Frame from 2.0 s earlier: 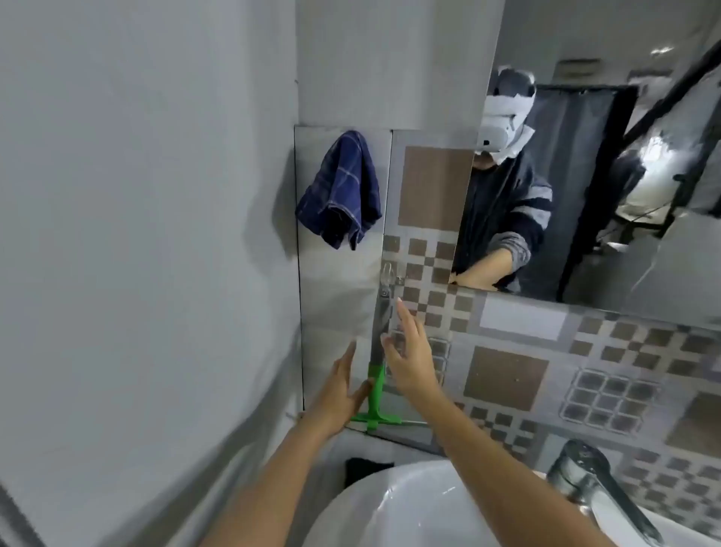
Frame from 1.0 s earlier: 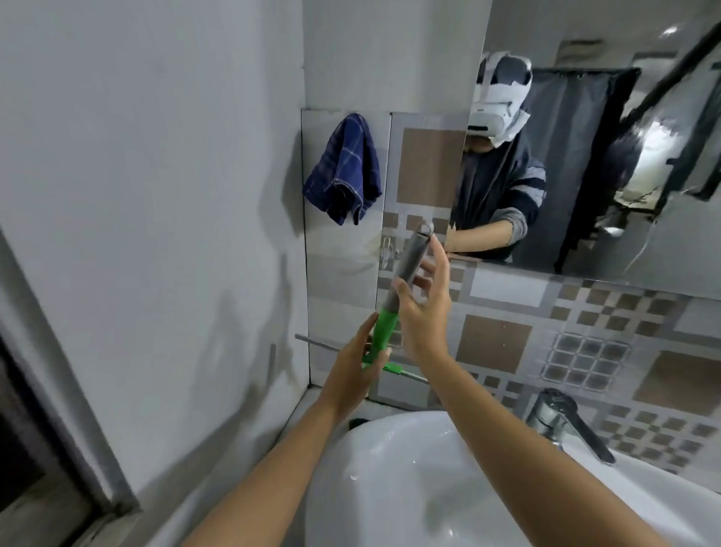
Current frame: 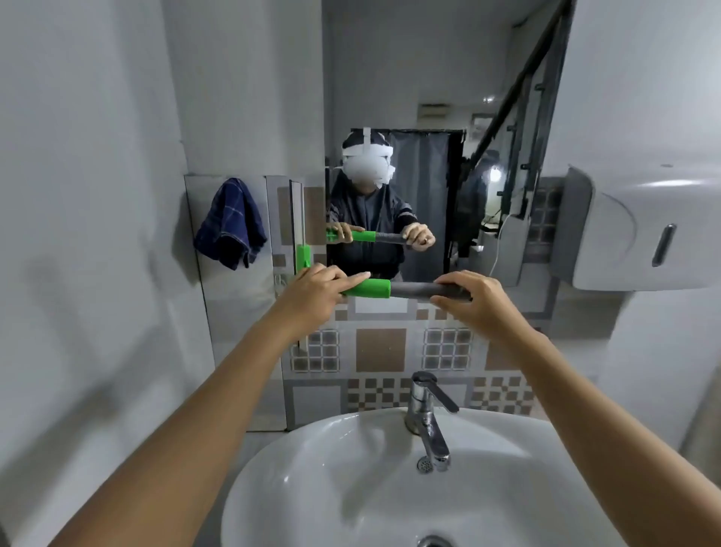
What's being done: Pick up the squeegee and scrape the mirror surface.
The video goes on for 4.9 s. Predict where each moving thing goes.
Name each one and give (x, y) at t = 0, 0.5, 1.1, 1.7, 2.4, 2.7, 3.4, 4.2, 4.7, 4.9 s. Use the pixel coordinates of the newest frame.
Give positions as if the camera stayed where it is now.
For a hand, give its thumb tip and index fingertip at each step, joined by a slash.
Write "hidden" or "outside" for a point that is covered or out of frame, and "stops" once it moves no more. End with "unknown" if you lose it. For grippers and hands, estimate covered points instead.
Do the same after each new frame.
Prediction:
green and grey squeegee: (366, 289) (403, 251) (396, 25) outside outside outside (544, 17) (486, 93) (416, 78) (396, 77)
left hand: (338, 287)/(366, 262) (380, 254)/(403, 228) (385, 109)/(363, 72) (383, 154)/(360, 118) (385, 153)/(360, 117) (386, 154)/(360, 116) (384, 159)/(358, 117) (374, 168)/(359, 122) (364, 182)/(356, 136) (364, 186)/(354, 142)
right hand: (432, 300)/(432, 284) (417, 265)/(417, 237) (416, 35)/(413, 15) (407, 2)/outside outside outside (565, 43)/(560, 48) (473, 113)/(469, 131) (405, 93)/(405, 113) (392, 97)/(398, 113)

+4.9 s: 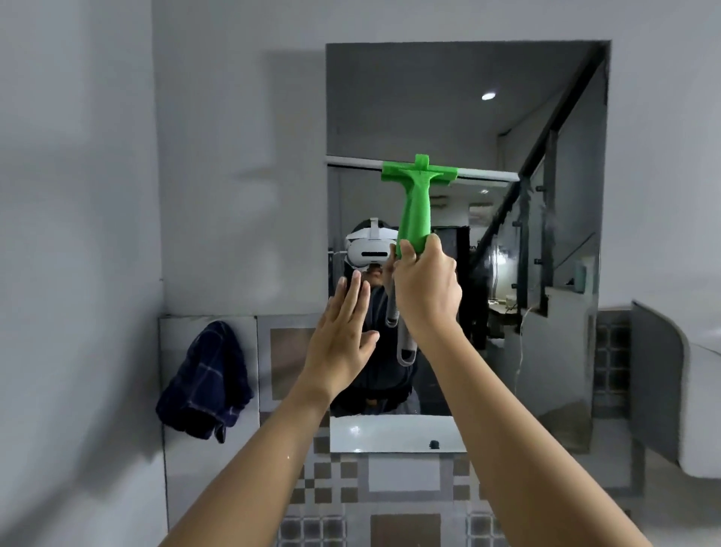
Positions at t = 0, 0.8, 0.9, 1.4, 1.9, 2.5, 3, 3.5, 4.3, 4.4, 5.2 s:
green and grey squeegee: (416, 217) (445, 243) (458, 244) (551, 257) (557, 306) (526, 371) (470, 376) (427, 330) (430, 336) (437, 334) (513, 343)
left hand: (377, 328)/(364, 279) (398, 365)/(365, 320) (398, 368)/(366, 321) (401, 363)/(364, 317) (399, 367)/(366, 319) (393, 371)/(364, 322) (380, 383)/(365, 337) (378, 394)/(364, 346) (403, 420)/(366, 383) (404, 422)/(364, 388) (410, 421)/(363, 389)
right hand: (410, 235)/(417, 249) (468, 264)/(475, 245) (484, 262)/(492, 246) (581, 281)/(585, 263) (565, 338)/(572, 334) (515, 393)/(518, 406) (453, 379)/(446, 389) (409, 349)/(416, 363) (443, 364)/(458, 326) (453, 363)/(463, 325) (547, 371)/(547, 338)

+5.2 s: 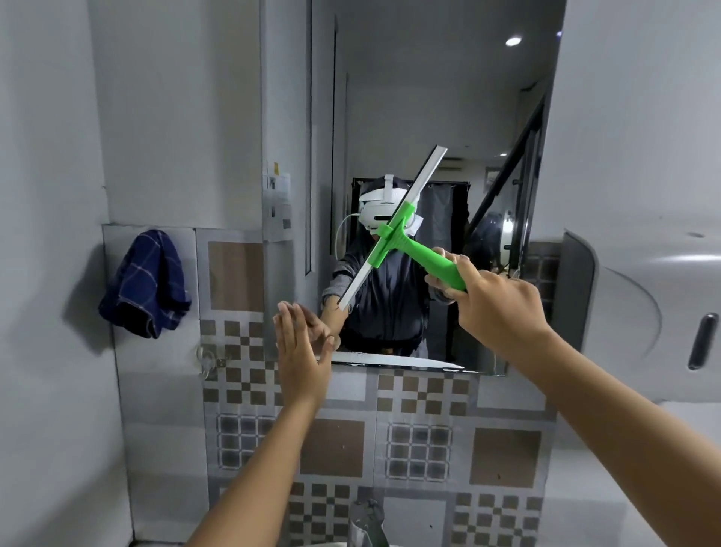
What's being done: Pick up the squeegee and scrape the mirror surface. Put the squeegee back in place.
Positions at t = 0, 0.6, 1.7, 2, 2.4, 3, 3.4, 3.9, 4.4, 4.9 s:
green and grey squeegee: (431, 262) (469, 303) (429, 359) (395, 363) (348, 378) (303, 396) (313, 408) (319, 442) (365, 414) (345, 377)
left hand: (335, 335)/(293, 302) (333, 341)/(294, 304) (286, 250)/(280, 213) (286, 251)/(280, 210) (284, 252)/(279, 214) (280, 254)/(278, 230) (284, 271)/(274, 231) (286, 313)/(279, 270) (332, 418)/(353, 354) (309, 390)/(332, 348)
right hand: (458, 288)/(465, 258) (483, 330)/(500, 311) (411, 378)/(412, 395) (372, 369)/(368, 383) (324, 386)/(319, 403) (277, 417)/(284, 428) (295, 435)/(306, 440) (308, 466)/(321, 475) (367, 447)/(381, 436) (365, 377)/(359, 356)

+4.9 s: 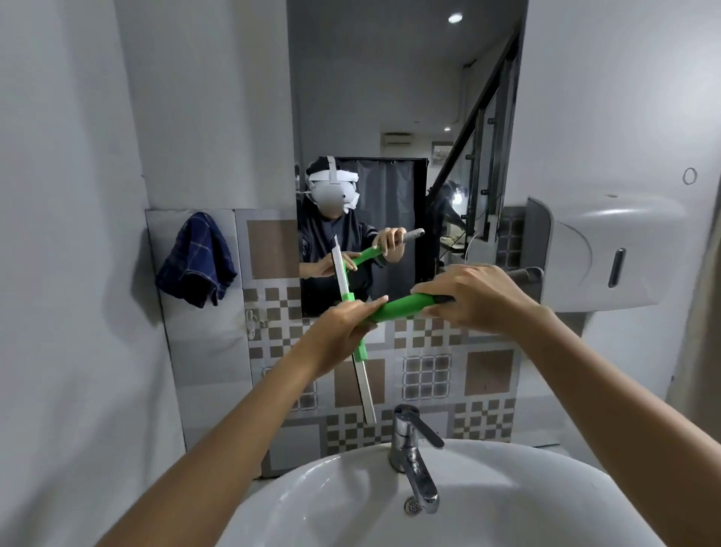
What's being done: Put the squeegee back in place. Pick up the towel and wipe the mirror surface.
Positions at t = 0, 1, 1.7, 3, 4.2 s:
green and grey squeegee: (400, 308) (263, 348) (237, 417) (249, 417) (243, 389)
left hand: (370, 323)/(383, 291) (275, 371)/(260, 335) (242, 447)/(231, 410) (249, 438)/(242, 411) (188, 239)/(192, 213)
right hand: (420, 303)/(411, 292) (263, 331)/(286, 281) (237, 408)/(253, 362) (247, 410)/(259, 368) (219, 240)/(211, 238)

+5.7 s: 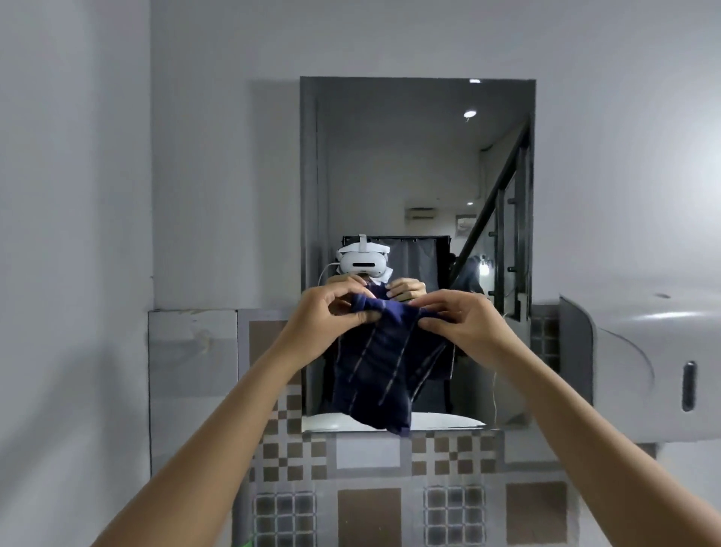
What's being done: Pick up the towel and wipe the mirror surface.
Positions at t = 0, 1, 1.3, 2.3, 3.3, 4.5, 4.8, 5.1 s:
blue plaid towel: (383, 359) (374, 192) (400, 182) (484, 159) (489, 260) (462, 320) (361, 326) (436, 349)
left hand: (378, 316)/(377, 299) (366, 149)/(359, 147) (353, 181)/(345, 154) (346, 245)/(325, 209) (350, 318)/(328, 281) (331, 259)/(314, 227) (328, 261)/(314, 224) (329, 261)/(312, 229)
right hand: (417, 326)/(408, 306) (374, 174)/(381, 149) (374, 170)/(401, 133) (461, 139)/(499, 117) (463, 244)/(500, 225) (438, 302)/(474, 288) (328, 329)/(336, 296) (417, 363)/(410, 328)

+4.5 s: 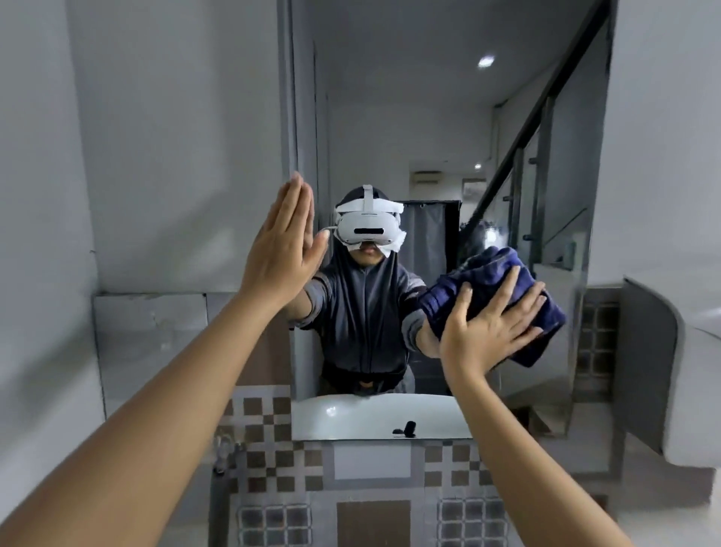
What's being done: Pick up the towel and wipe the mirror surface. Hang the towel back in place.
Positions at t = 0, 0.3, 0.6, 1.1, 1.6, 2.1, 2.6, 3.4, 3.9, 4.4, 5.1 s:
blue plaid towel: (492, 307) (363, 313) (457, 341) (428, 392) (377, 415) (504, 413) (547, 443) (346, 503) (172, 401) (150, 357) (141, 371)
left hand: (325, 229)/(302, 184) (320, 231)/(301, 179) (323, 231)/(299, 187) (327, 282)/(302, 235) (330, 333)/(309, 292) (463, 404)/(453, 380) (514, 403)/(511, 389) (325, 433)/(338, 422) (139, 340)/(152, 328) (117, 303)/(137, 295) (121, 345)/(143, 331)
right hand: (465, 285)/(513, 268) (322, 320)/(332, 276) (434, 360)/(427, 317) (390, 384)/(426, 357) (364, 433)/(345, 402) (474, 420)/(487, 375) (521, 448)/(540, 401) (355, 468)/(356, 449) (191, 334)/(188, 330) (169, 296)/(167, 303) (144, 336)/(167, 313)

